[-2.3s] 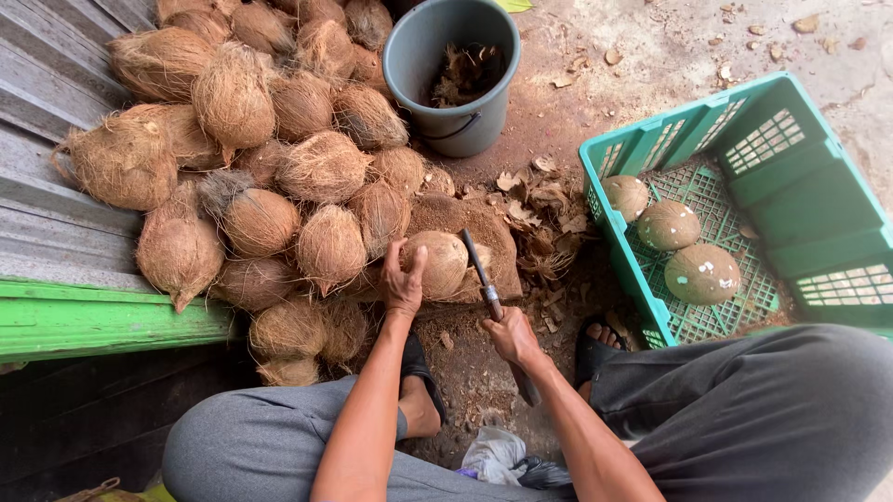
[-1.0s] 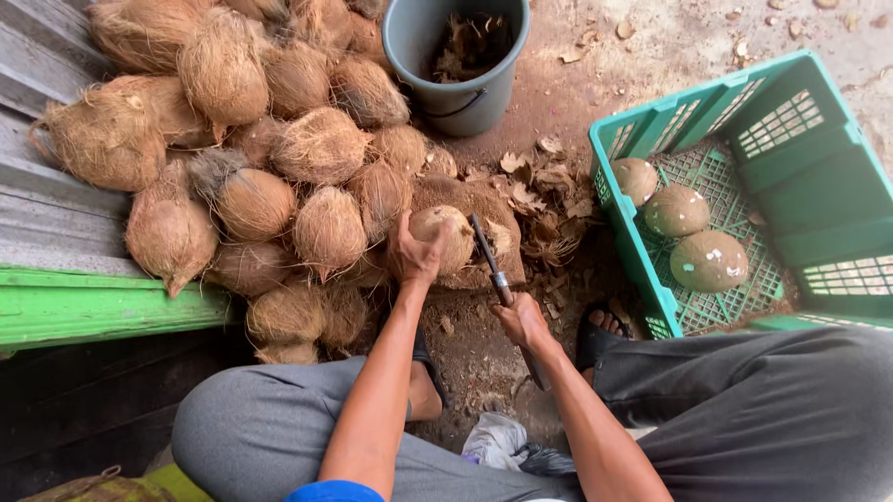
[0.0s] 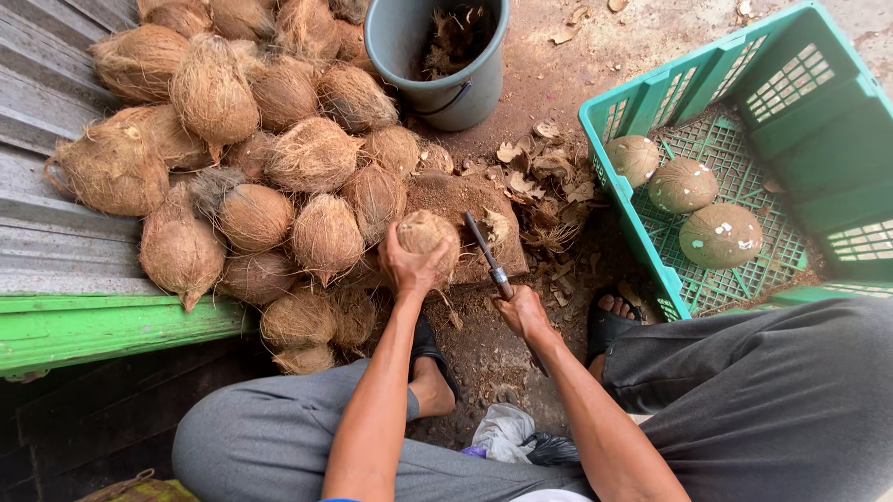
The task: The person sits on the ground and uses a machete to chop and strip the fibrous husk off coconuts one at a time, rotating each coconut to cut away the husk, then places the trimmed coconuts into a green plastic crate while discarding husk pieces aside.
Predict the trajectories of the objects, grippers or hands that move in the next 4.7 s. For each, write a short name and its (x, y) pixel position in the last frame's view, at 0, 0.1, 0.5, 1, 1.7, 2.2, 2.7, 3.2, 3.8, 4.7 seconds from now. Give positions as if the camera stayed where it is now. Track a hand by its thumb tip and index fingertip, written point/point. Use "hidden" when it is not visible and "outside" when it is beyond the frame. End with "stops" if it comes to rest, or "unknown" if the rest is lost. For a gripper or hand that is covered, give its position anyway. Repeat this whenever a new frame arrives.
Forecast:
brown coconut: (426, 245) (420, 251) (434, 249) (441, 240) (447, 237) (449, 241) (453, 244) (449, 230) (462, 238) (478, 241)
machete with wooden handle: (500, 278) (500, 276) (498, 266) (511, 239) (541, 228) (549, 236) (535, 249) (504, 270) (520, 250) (552, 248)
left hand: (449, 244)/(395, 221) (439, 245)/(391, 234) (411, 239)/(386, 257) (450, 214)/(424, 204) (432, 207)/(417, 207) (435, 210)/(426, 211) (443, 213)/(434, 212) (450, 207)/(429, 208) (444, 208)/(450, 225) (460, 199)/(463, 211)
right hand: (493, 297)/(499, 309) (492, 297)/(499, 309) (492, 292)/(502, 299) (499, 262)/(509, 277) (519, 256)/(527, 277) (519, 257)/(523, 278) (506, 267)/(513, 282) (497, 281)/(507, 291) (513, 288)/(526, 303) (523, 261)/(534, 282)

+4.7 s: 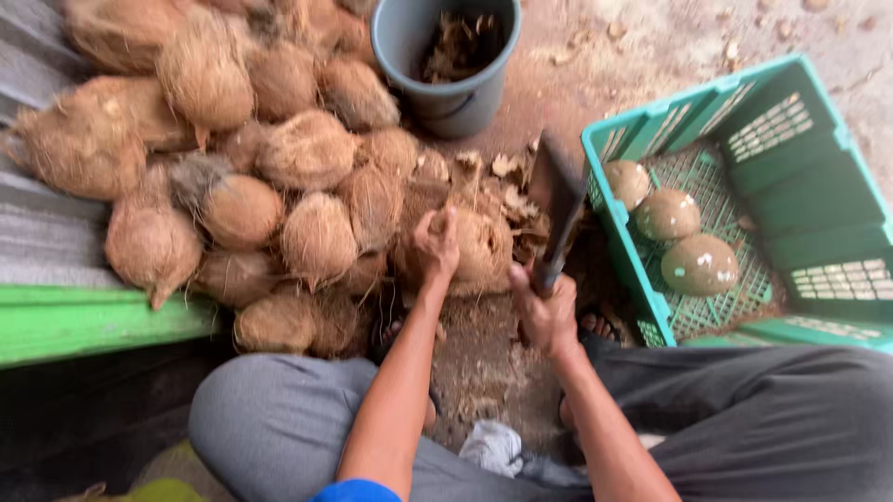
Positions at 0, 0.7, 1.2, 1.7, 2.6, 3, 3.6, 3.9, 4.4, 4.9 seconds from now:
brown coconut: (465, 247) (448, 238) (444, 241) (440, 239) (442, 241) (443, 239) (450, 233) (456, 233) (461, 237) (464, 231)
machete with wooden handle: (550, 262) (507, 281) (522, 266) (498, 279) (509, 275) stops
clump of coconut husk: hidden hidden hidden hidden (486, 247) (483, 251) (507, 200) (450, 34) hidden hidden
long strip of coconut husk: hidden hidden hidden hidden hidden hidden hidden hidden (500, 234) (504, 252)
left hand: (450, 203)/(451, 215) (450, 215)/(431, 207) (429, 208)/(414, 206) (434, 207)/(416, 206) (457, 224)/(413, 214) (454, 226)/(409, 208) (469, 228)/(421, 208) (474, 237)/(433, 209) (487, 261)/(453, 211) (486, 265)/(465, 207)
right hand: (512, 271)/(521, 293) (480, 300)/(503, 315) (487, 275)/(497, 299) (476, 303)/(484, 311) (491, 271)/(500, 216) (480, 271)/(486, 255) (503, 206)/(522, 217) (483, 185)/(463, 144) (501, 218)/(497, 222) (512, 248)/(513, 257)

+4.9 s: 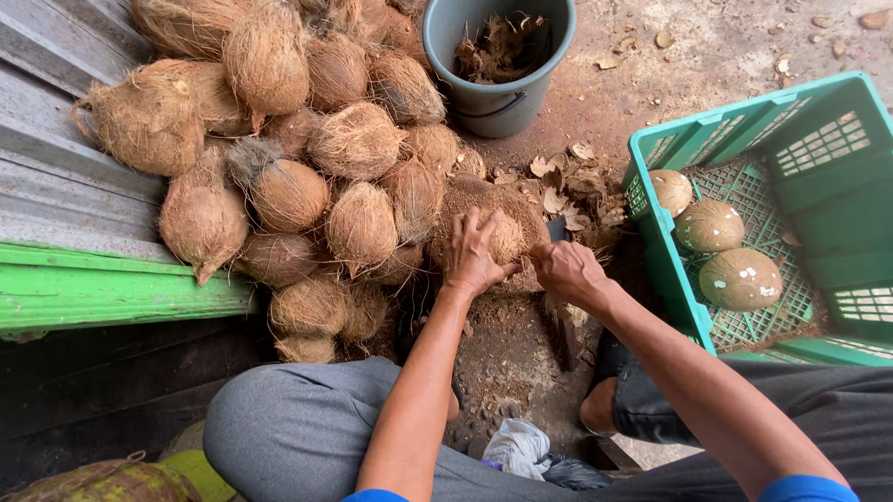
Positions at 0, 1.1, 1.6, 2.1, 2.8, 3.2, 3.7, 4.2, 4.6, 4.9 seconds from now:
brown coconut: (495, 237) (502, 235) (499, 238) (500, 238) (476, 239) (470, 243) (470, 242) (483, 240) stops
machete with wooden handle: (560, 296) (560, 296) (560, 296) (560, 296) (558, 284) (568, 257) (583, 261) (585, 262) (592, 260) (560, 271)
long strip of coconut husk: (532, 261) (546, 298) (576, 394) (555, 61) (519, 45) hidden hidden hidden hidden hidden
left hand: (515, 273)/(498, 213) (500, 266)/(510, 204) (506, 278)/(500, 203) (514, 273)/(501, 210) (505, 243)/(456, 213) (491, 230)/(442, 204) (468, 206)/(445, 210) (465, 205)/(465, 226) (471, 203)/(470, 220) (470, 206)/(468, 218)
right hand: (543, 257)/(543, 267) (539, 294)/(541, 289) (562, 371)/(564, 374) (537, 68)/(552, 66) (542, 303)/(570, 281) (554, 272)/(563, 266) (555, 285)/(565, 280) (554, 288)/(556, 298) (555, 290)/(560, 307) (540, 296)/(545, 309)

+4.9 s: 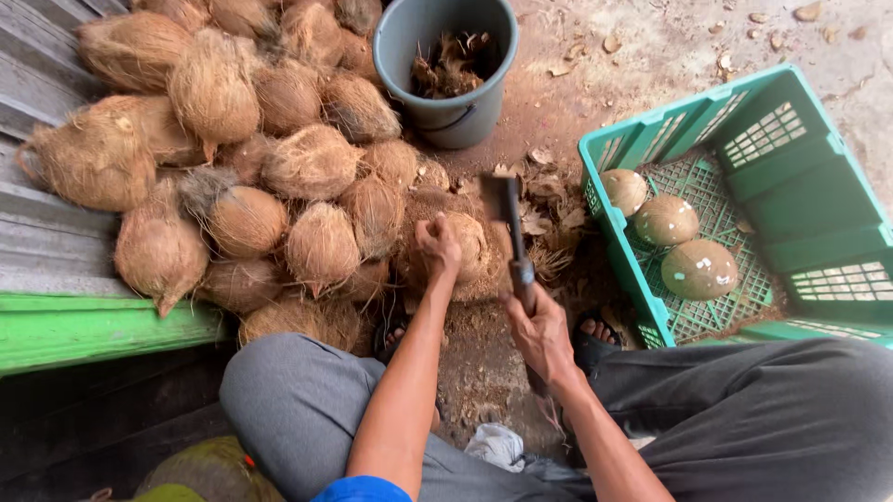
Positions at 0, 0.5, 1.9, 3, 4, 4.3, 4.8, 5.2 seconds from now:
machete with wooden handle: (522, 275) (527, 273) (530, 259) (497, 278) (493, 293) (503, 283) (500, 274) (495, 277)
left hand: (439, 216)/(439, 228) (439, 221)/(440, 238) (431, 222)/(433, 240) (433, 207)/(434, 225) (422, 220)/(421, 240) (426, 221)/(421, 229) (431, 213)/(433, 224) (432, 214)/(433, 228)
right hand: (509, 300)/(515, 312) (510, 302)/(506, 301) (504, 293)/(507, 305) (486, 299)/(503, 319) (481, 317)/(496, 333) (491, 309)/(504, 322) (485, 300)/(496, 315) (483, 300)/(492, 313)

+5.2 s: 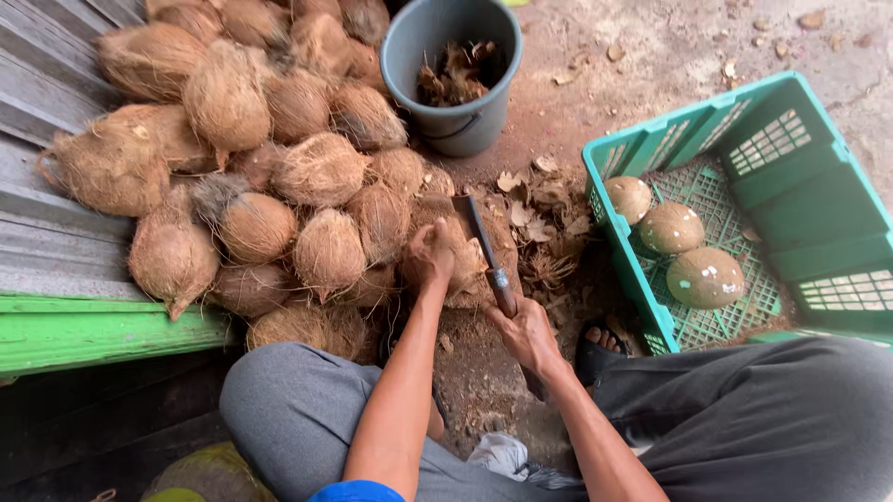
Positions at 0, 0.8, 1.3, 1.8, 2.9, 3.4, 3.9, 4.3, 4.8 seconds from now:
machete with wooden handle: (498, 280) (499, 276) (502, 280) (501, 294) (515, 270) (492, 274) (500, 279) (500, 282) (512, 285)
left hand: (436, 218)/(437, 232) (433, 221)/(439, 238) (442, 224)/(434, 235) (419, 222)/(426, 231) (433, 221)/(437, 238) (451, 220)/(443, 229) (440, 224)/(439, 233) (451, 232)/(433, 237) (437, 217)/(445, 229)
right hand: (486, 303)/(496, 316) (487, 298)/(497, 313) (499, 309)/(505, 321) (494, 321)/(517, 334) (487, 288)/(500, 311) (497, 296)/(499, 306) (493, 297)/(505, 315) (491, 301)/(500, 312) (498, 304)/(511, 318)

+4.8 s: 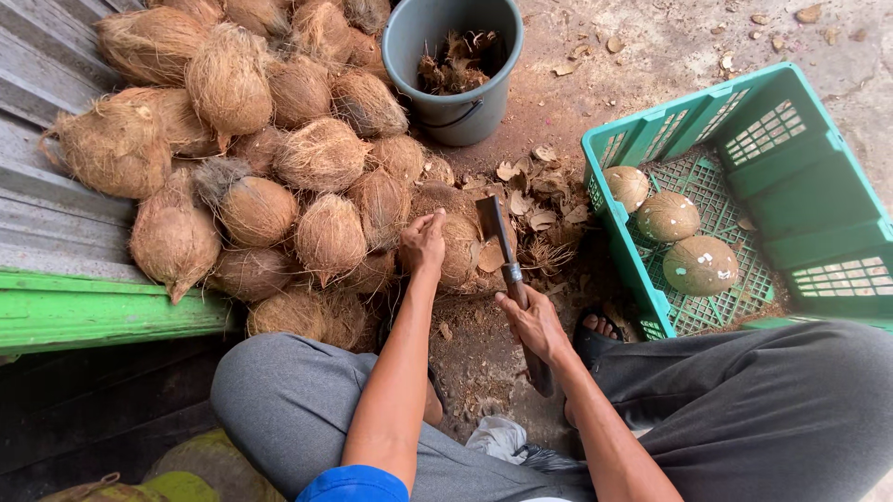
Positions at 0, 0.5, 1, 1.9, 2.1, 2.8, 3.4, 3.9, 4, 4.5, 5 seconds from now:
machete with wooden handle: (512, 275) (517, 256) (530, 252) (498, 280) (505, 279) (532, 259) (499, 268) (506, 262) (508, 250) (509, 265) (522, 256)
left hand: (438, 208)/(445, 220) (441, 208)/(446, 226) (437, 211)/(442, 231) (438, 217)/(425, 234) (448, 234)/(442, 226) (439, 207)/(440, 225) stops
right hand: (498, 294)/(510, 307) (500, 280)/(509, 296) (501, 273)/(507, 295) (487, 305)/(501, 317) (493, 304)/(507, 317) (502, 274)/(505, 292) (482, 285)/(490, 302) (491, 282)/(501, 297) (491, 274)/(501, 287) (494, 279)/(500, 293) (498, 275)/(506, 297)

